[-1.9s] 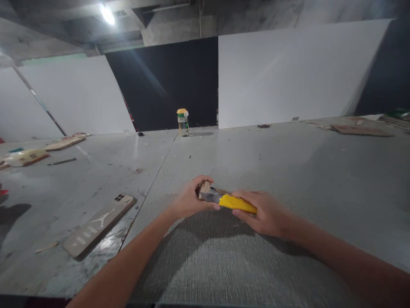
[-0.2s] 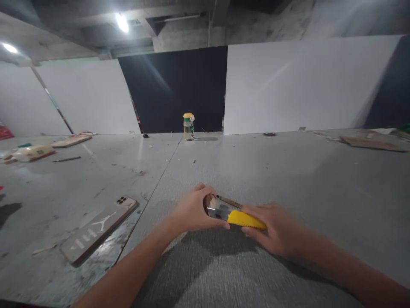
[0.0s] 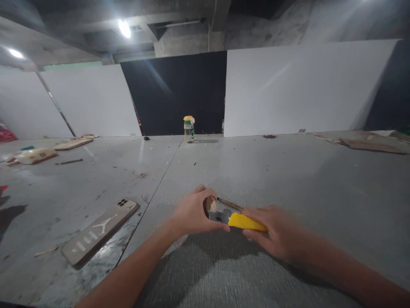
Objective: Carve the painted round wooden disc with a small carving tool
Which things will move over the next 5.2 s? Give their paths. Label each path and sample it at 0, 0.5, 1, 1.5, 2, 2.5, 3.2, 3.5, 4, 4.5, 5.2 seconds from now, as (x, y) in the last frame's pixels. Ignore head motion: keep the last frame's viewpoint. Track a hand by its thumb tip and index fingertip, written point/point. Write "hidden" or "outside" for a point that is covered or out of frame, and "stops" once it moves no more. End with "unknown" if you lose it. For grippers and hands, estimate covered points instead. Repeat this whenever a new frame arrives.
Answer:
painted round wooden disc: (212, 206) (212, 206) (212, 205) (212, 206) (212, 205) (207, 197) (210, 203) (216, 201) (225, 212) (226, 221) (228, 225)
yellow utility knife: (240, 221) (239, 220) (242, 219) (242, 220) (243, 217) (256, 186) (268, 195) stops
small wooden-handled carving tool: (233, 205) (233, 205) (233, 205) (233, 205) (233, 205) (233, 205) (236, 198) (240, 205) (243, 224) (243, 236) (245, 237)
left hand: (232, 233)/(217, 205) (231, 233)/(217, 205) (232, 232)/(218, 205) (232, 234)/(218, 205) (232, 228)/(218, 206) (219, 200)/(213, 200) (218, 208)/(210, 205) (224, 205)/(223, 196) (243, 226)/(242, 206) (246, 238)/(245, 210) (246, 241)/(248, 218)
right hand: (245, 233)/(241, 228) (246, 232)/(243, 228) (246, 231)/(248, 228) (247, 231)/(251, 232) (249, 228)/(247, 224) (262, 194)/(257, 184) (243, 203)/(242, 208) (241, 210)/(234, 213) (237, 227)/(232, 240) (241, 238)/(235, 254) (243, 242)/(235, 253)

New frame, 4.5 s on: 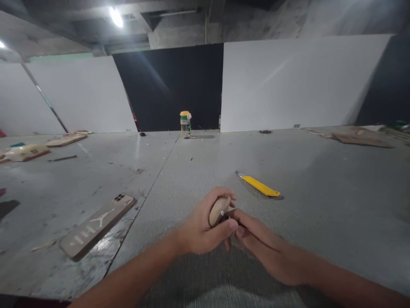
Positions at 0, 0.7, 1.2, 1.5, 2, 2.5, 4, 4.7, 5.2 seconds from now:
painted round wooden disc: (218, 210) (220, 214) (219, 213) (221, 215) (219, 217) (221, 218) (223, 221) (225, 225) (226, 227)
small wooden-handled carving tool: (230, 219) (232, 221) (231, 219) (232, 221) (235, 227) (237, 228) (238, 231) (239, 235) (237, 236)
left hand: (236, 225)/(237, 200) (236, 227)/(239, 207) (239, 227)/(238, 206) (239, 231)/(240, 208) (239, 236)/(232, 202) (240, 236)/(232, 204) (244, 248)/(234, 206) (243, 250)/(236, 210) (242, 251)/(237, 212)
right hand: (232, 225)/(226, 240) (234, 229)/(227, 239) (234, 229)/(224, 235) (233, 229)/(227, 238) (234, 231)/(229, 249) (236, 231)/(237, 247) (236, 235)/(239, 251) (241, 242)/(241, 257) (241, 243)/(240, 258)

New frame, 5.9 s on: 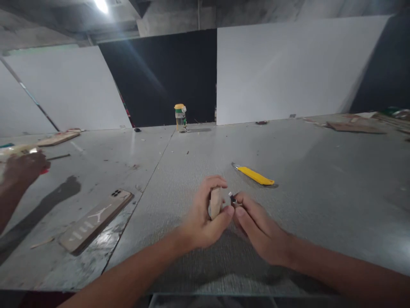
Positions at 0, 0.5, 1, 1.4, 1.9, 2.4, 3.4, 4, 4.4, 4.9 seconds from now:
painted round wooden disc: (216, 203) (220, 201) (219, 194) (216, 193) (213, 188) (213, 189) (214, 195) (214, 200) stops
small wooden-handled carving tool: (234, 202) (235, 199) (238, 188) (234, 187) (236, 190) (242, 193) (240, 198) (242, 201) stops
left hand: (231, 208)/(228, 187) (225, 215)/(227, 178) (228, 196)/(229, 189) (223, 191)/(224, 187) (222, 195)/(224, 188) (224, 194)/(226, 188) (220, 200)/(228, 197) (227, 204)/(231, 199) (228, 205)/(233, 199) (226, 208)/(232, 202)
right hand: (234, 207)/(237, 220) (222, 205)/(226, 205) (231, 190)/(228, 191) (233, 188)/(223, 188) (234, 190)/(223, 188) (233, 194)/(222, 184) (231, 200)/(219, 187) (233, 204)/(217, 188) (232, 205)/(215, 192) (231, 207)/(217, 197)

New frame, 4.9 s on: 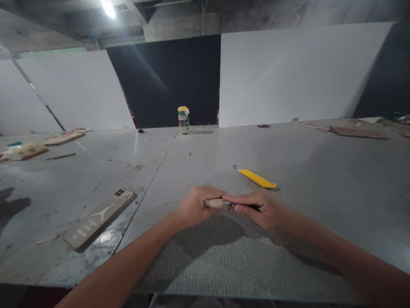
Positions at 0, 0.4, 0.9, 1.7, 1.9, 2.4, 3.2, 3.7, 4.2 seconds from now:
small wooden-handled carving tool: (244, 205) (243, 203) (245, 206) (244, 214) (245, 213) (244, 213) (244, 207) (244, 211) (239, 205)
left hand: (229, 208)/(235, 203) (227, 202)/(230, 205) (228, 211)/(232, 211) (227, 225)/(237, 218) (229, 224)/(238, 218) (230, 224)/(237, 218) (232, 209)/(236, 209) (230, 222)/(233, 215) (223, 207)/(227, 202)
right hand: (234, 208)/(220, 198) (234, 203)/(220, 191) (234, 207)/(220, 197) (235, 217)/(219, 208) (235, 216)/(218, 207) (235, 215)/(219, 210) (233, 207)/(218, 196) (230, 212)/(216, 206) (232, 205)/(219, 193)

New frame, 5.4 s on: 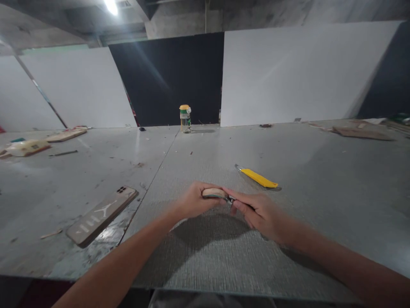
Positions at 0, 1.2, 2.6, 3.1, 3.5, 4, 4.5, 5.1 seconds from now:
painted round wooden disc: (215, 193) (214, 194) (225, 193) stops
small wooden-handled carving tool: (242, 204) (242, 204) (245, 192) (245, 190) (241, 190) (241, 192) stops
left hand: (225, 203)/(229, 200) (223, 204)/(229, 199) (222, 194)/(230, 184) (222, 197)/(224, 176) (224, 197)/(226, 188) (216, 197)/(221, 188) (217, 198)/(227, 181) (218, 194)/(220, 173)
right hand: (234, 203)/(220, 189) (233, 204)/(230, 205) (229, 197)/(230, 191) (230, 192)/(232, 192) (229, 193)/(230, 196) (229, 197)/(230, 197) (229, 196)/(230, 195) (231, 197)/(238, 201)

